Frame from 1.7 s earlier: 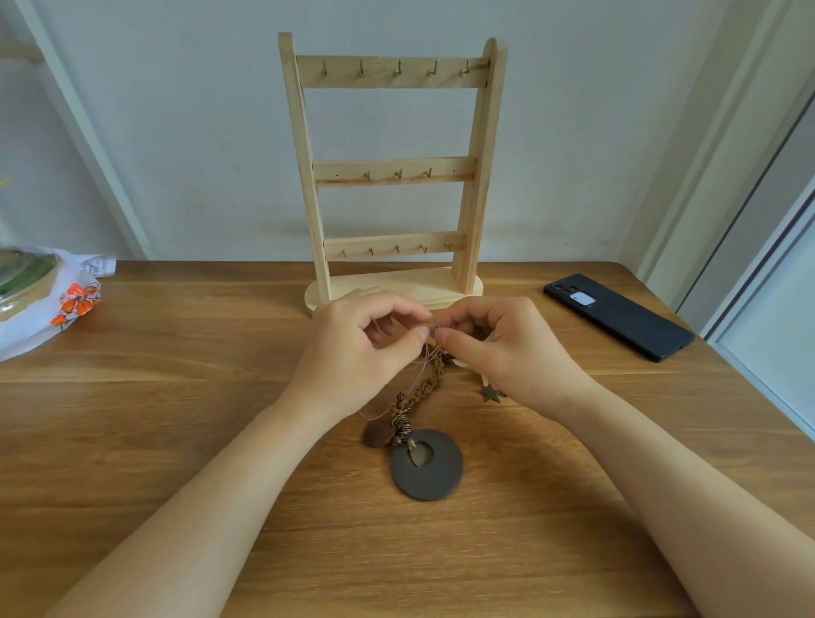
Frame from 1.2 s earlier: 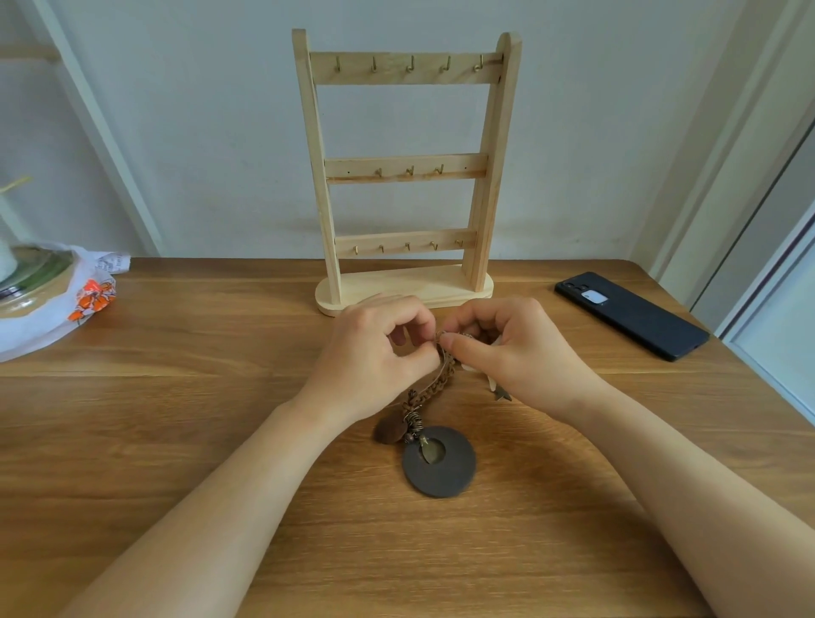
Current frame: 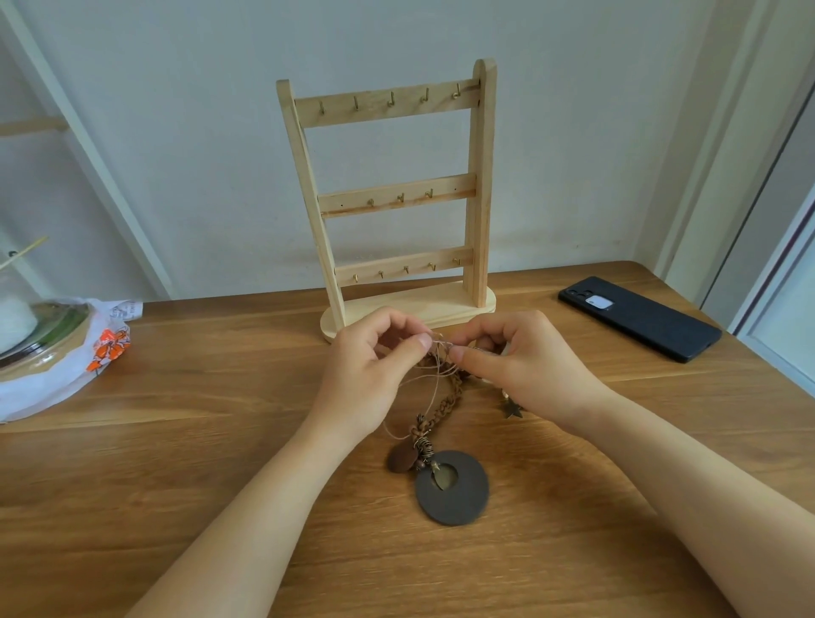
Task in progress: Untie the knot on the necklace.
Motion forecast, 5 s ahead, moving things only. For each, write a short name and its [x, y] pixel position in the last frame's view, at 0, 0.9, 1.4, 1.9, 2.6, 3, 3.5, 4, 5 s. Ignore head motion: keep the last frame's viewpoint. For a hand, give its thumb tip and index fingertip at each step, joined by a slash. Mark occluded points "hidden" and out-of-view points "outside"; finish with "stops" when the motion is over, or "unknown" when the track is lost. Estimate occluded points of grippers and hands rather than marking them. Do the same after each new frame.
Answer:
thin cord necklace with white pendant: [438, 354] [449, 345] [445, 354] [436, 355] [420, 340] [431, 350] [438, 358] [440, 360] [442, 346]
left hand: [423, 338]/[430, 343] [281, 290]/[290, 268] [351, 313]/[337, 324] [406, 331]/[413, 335] [295, 287]/[320, 309] [355, 313]/[367, 297] [429, 360]/[439, 353] [435, 348]/[442, 371] [430, 341]/[434, 336]

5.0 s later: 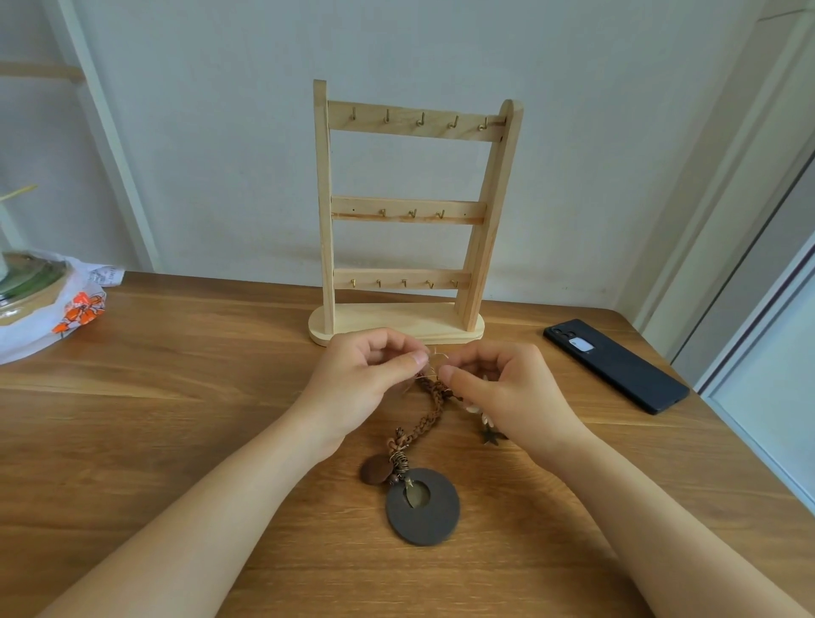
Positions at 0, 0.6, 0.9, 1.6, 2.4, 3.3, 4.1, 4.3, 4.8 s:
thin cord necklace with white pendant: [433, 364] [437, 354] [431, 368] [432, 358] [448, 368] [426, 346] [433, 343] [441, 348] [434, 374]
left hand: [421, 357]/[426, 353] [432, 365]/[434, 346] [427, 356]/[431, 351] [414, 343]/[421, 338] [428, 367]/[441, 368] [328, 305]/[271, 261] [376, 314]/[377, 307] [421, 363]/[431, 350] [426, 371]/[438, 370]
right hand: [441, 371]/[440, 372] [454, 354]/[450, 359] [442, 369]/[440, 371] [450, 351]/[448, 367] [482, 327]/[473, 338] [481, 334]/[473, 345] [469, 348]/[469, 353] [463, 353]/[462, 350] [446, 368]/[445, 375]

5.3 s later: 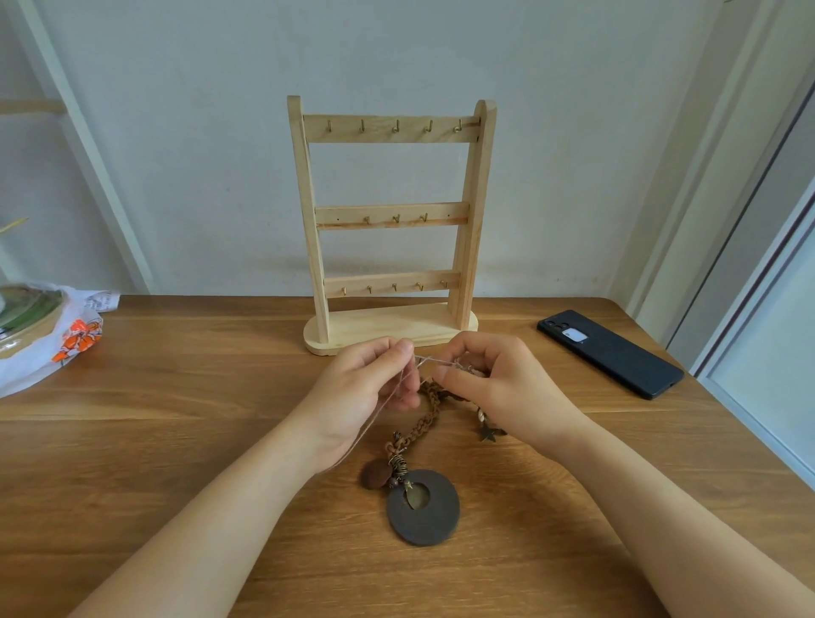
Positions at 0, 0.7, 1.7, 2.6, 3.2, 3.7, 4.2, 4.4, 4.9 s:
thin cord necklace with white pendant: [423, 362] [427, 358] [420, 358] [427, 378] [416, 376] [419, 366] [422, 373] [415, 364] [423, 366]
left hand: [408, 346]/[417, 371] [396, 353]/[416, 372] [391, 337]/[406, 366] [424, 379]/[421, 373] [410, 386]/[402, 392] [390, 354]/[386, 348] [412, 360]/[424, 359] [404, 353]/[410, 345] [408, 363]/[410, 365]
right hand: [438, 367]/[444, 377] [449, 346]/[447, 356] [445, 367]/[445, 363] [434, 368]/[435, 364] [424, 387]/[420, 388] [442, 366]/[437, 367] [423, 370]/[421, 379] [427, 375]/[426, 382] [434, 369]/[430, 386]

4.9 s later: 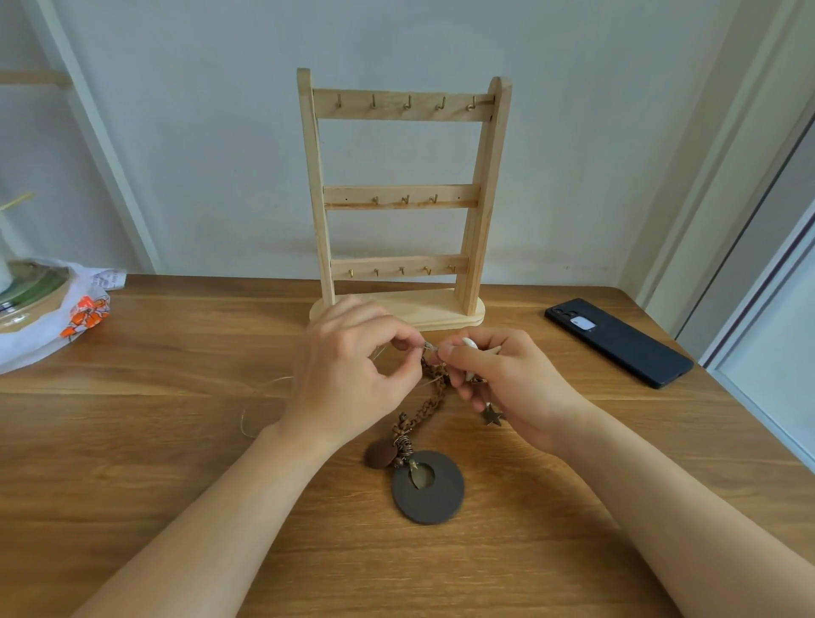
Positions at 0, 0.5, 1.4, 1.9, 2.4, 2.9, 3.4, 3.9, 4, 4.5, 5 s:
thin cord necklace with white pendant: [430, 348] [434, 353] [428, 353] [423, 355] [428, 358] [403, 310] [426, 346] [430, 371] [434, 375] [438, 321] [435, 313]
left hand: [415, 345]/[417, 347] [428, 360]/[423, 361] [404, 334]/[414, 327] [403, 328]/[411, 325] [384, 330]/[382, 350] [343, 286]/[347, 257] [413, 351]/[420, 326] [412, 315]/[418, 351] [414, 306]/[406, 339] [380, 295]/[365, 302] [347, 275]/[350, 282]
right hand: [441, 351]/[437, 368] [442, 354]/[435, 365] [452, 348]/[442, 352] [452, 350]/[440, 348] [457, 355]/[446, 353] [464, 337]/[454, 343] [454, 340]/[451, 336] [453, 325]/[454, 338] [458, 329]/[458, 341] [500, 294]/[483, 314] [522, 276]/[496, 304]

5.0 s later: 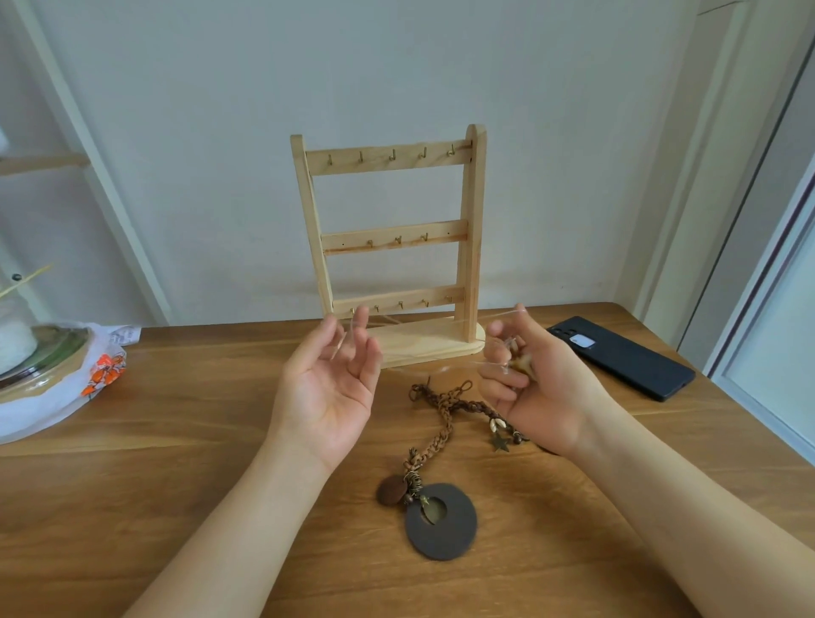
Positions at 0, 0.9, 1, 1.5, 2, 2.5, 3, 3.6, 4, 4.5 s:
thin cord necklace with white pendant: [433, 347] [412, 375] [415, 379] [425, 386] [422, 377] [434, 363] [430, 388] [433, 389] [430, 390] [437, 390]
left hand: [347, 318]/[350, 325] [302, 354]/[294, 337] [338, 355]/[332, 330] [406, 365]/[415, 374] [317, 343]/[323, 341] [383, 384]/[391, 327] [421, 372]/[423, 377] [404, 358]/[398, 373] [409, 365]/[410, 364] [426, 391]/[436, 393]
right hand: [514, 305]/[491, 334] [467, 375]/[458, 367] [467, 370]/[455, 365] [458, 378]/[449, 372] [454, 396]/[457, 390] [459, 374]/[456, 378] [440, 392]/[438, 390] [445, 387]/[444, 392] [446, 384]/[446, 389] [442, 391]/[437, 383]

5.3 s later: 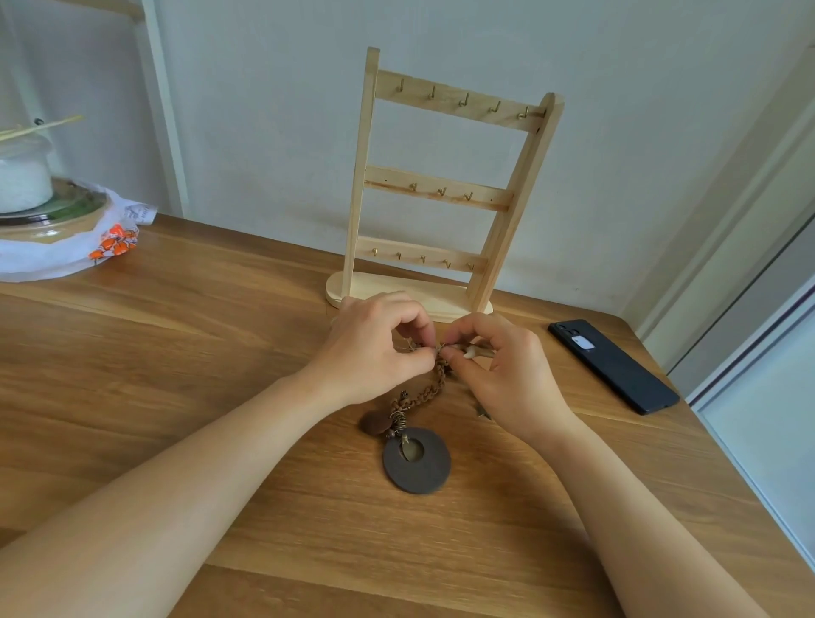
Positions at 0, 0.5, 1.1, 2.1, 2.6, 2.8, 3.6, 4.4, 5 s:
left hand: [439, 353]/[432, 351] [429, 360]/[425, 359] [413, 319]/[411, 320] [430, 324]/[439, 318] [431, 335]/[438, 339] [434, 331]/[441, 334] [288, 235]/[307, 257] [364, 257]/[352, 284] [436, 343]/[445, 341]
right hand: [443, 354]/[441, 345] [441, 359]/[433, 351] [450, 342]/[445, 339] [449, 343]/[446, 340] [448, 346]/[444, 340] [448, 345]/[443, 338] [461, 341]/[458, 338] [466, 328]/[462, 331] [446, 348]/[447, 349]

